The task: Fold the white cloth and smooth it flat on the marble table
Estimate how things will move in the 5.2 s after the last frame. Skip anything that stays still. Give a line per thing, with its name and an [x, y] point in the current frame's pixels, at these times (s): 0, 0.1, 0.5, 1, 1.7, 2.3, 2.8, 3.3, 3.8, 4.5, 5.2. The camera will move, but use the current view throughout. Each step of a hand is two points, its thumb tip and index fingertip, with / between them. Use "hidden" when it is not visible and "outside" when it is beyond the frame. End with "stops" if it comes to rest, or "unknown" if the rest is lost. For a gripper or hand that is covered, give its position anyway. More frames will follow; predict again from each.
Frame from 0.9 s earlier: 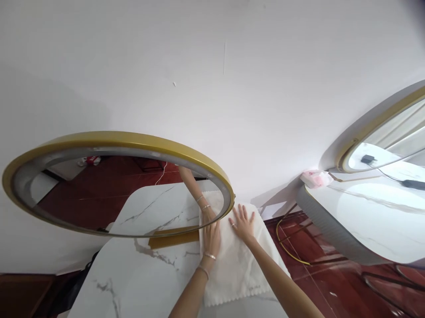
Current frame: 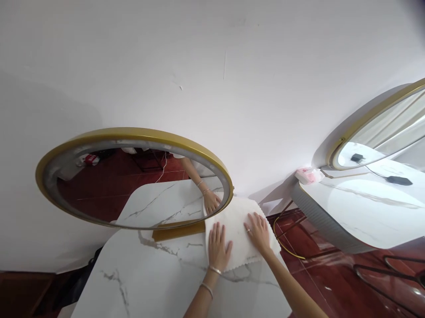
white cloth with scalloped edge: [237, 231] [241, 239] [245, 265] [242, 260] [162, 296] [131, 313] [135, 267] [128, 273] [122, 307] [132, 268] [131, 317]
left hand: [227, 239]/[225, 224] [230, 250]/[227, 233] [235, 277]/[231, 256] [232, 274]/[226, 252] outside/[146, 292] [125, 277]/[122, 260] [128, 242]/[126, 230] [112, 293]/[108, 273] outside/[99, 308] [116, 291]/[114, 270] [104, 314]/[111, 299]
right hand: [246, 224]/[249, 214] [251, 237]/[254, 224] [257, 268]/[264, 248] [252, 267]/[260, 245] [168, 271]/[180, 251] [140, 284]/[149, 263] [140, 243]/[148, 228] [126, 256]/[133, 240] outside [121, 300]/[124, 278] [150, 301]/[157, 297]

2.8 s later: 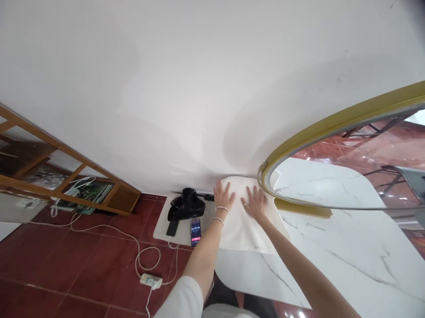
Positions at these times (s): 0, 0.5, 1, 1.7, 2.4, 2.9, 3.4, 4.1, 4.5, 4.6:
white cloth with scalloped edge: [243, 216] [244, 220] [249, 245] [249, 217] [259, 256] [338, 256] hidden outside outside outside
left hand: [233, 193]/[230, 183] [231, 229]/[227, 213] [234, 258]/[231, 237] [235, 229]/[233, 213] [235, 243]/[236, 234] outside/[396, 307] unknown
right hand: [243, 198]/[248, 188] [236, 205]/[239, 193] [245, 271]/[245, 251] [243, 238]/[243, 223] [279, 252]/[274, 249] [295, 251]/[292, 237] unknown

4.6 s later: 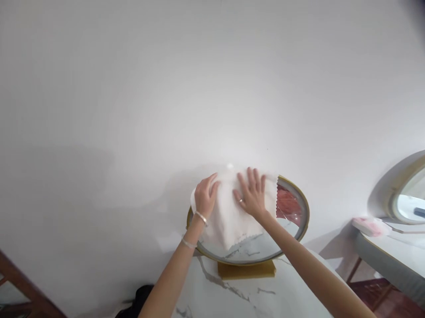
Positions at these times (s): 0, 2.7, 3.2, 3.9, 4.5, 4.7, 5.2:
white cloth with scalloped edge: [231, 208] [249, 188] [252, 258] [298, 229] [300, 283] [308, 295] outside
left hand: [219, 184]/[220, 176] [232, 194]/[234, 192] [246, 271]/[245, 264] [278, 230]/[277, 235] [265, 276]/[261, 277] [271, 287]/[260, 285] outside
right hand: [237, 192]/[241, 177] [257, 193]/[260, 197] [262, 244]/[265, 239] [293, 231]/[292, 226] [331, 292]/[326, 289] [350, 316]/outside unknown

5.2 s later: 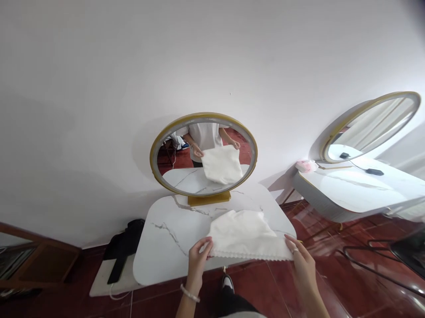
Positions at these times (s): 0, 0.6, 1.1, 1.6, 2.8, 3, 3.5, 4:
white cloth with scalloped edge: [247, 237] [273, 290] [256, 237] [255, 234] [284, 225] [294, 242] [262, 227] [256, 228]
left hand: [214, 241]/[211, 239] [217, 255]/[214, 240] [220, 217]/[220, 215] [223, 221]/[223, 220] [232, 237]/[231, 244] [229, 235]/[233, 246] [223, 204]/[230, 203] [238, 212]/[234, 201]

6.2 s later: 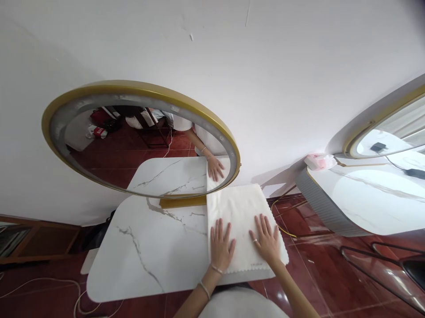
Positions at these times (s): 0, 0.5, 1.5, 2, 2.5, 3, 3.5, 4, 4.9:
white cloth with scalloped edge: [242, 228] [240, 211] [239, 240] [222, 244] [172, 252] [148, 255] [146, 242] [150, 228] [147, 228]
left hand: [233, 239]/[231, 223] [231, 216]/[230, 203] [225, 220]/[221, 206] [207, 226]/[201, 212] [162, 234]/[157, 219] [138, 233]/[139, 223] [144, 219]/[142, 208] [143, 204]/[142, 196] [145, 212]/[144, 200]
right hand: [252, 231]/[256, 216] [247, 206]/[250, 195] [247, 221]/[251, 209] [226, 227]/[232, 213] [180, 235]/[190, 221] [158, 236]/[166, 221] [151, 223]/[156, 209] [152, 202]/[160, 193] [147, 212]/[153, 201]

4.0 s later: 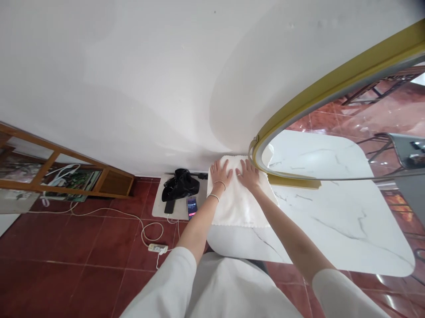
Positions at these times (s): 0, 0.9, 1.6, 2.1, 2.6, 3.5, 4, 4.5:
white cloth with scalloped edge: [239, 194] [239, 195] [236, 199] [238, 218] [254, 228] [262, 206] [310, 222] hidden
left hand: [231, 170]/[227, 161] [234, 178]/[230, 165] [222, 191]/[218, 178] [216, 213]/[213, 200] [233, 217]/[234, 203] [243, 191]/[242, 190] [308, 247]/[327, 251] unknown
right hand: [238, 169]/[243, 161] [237, 179]/[240, 169] [227, 180]/[228, 170] [222, 222]/[222, 207] [235, 237]/[239, 221] [240, 223]/[241, 211] [276, 221]/[270, 206] unknown

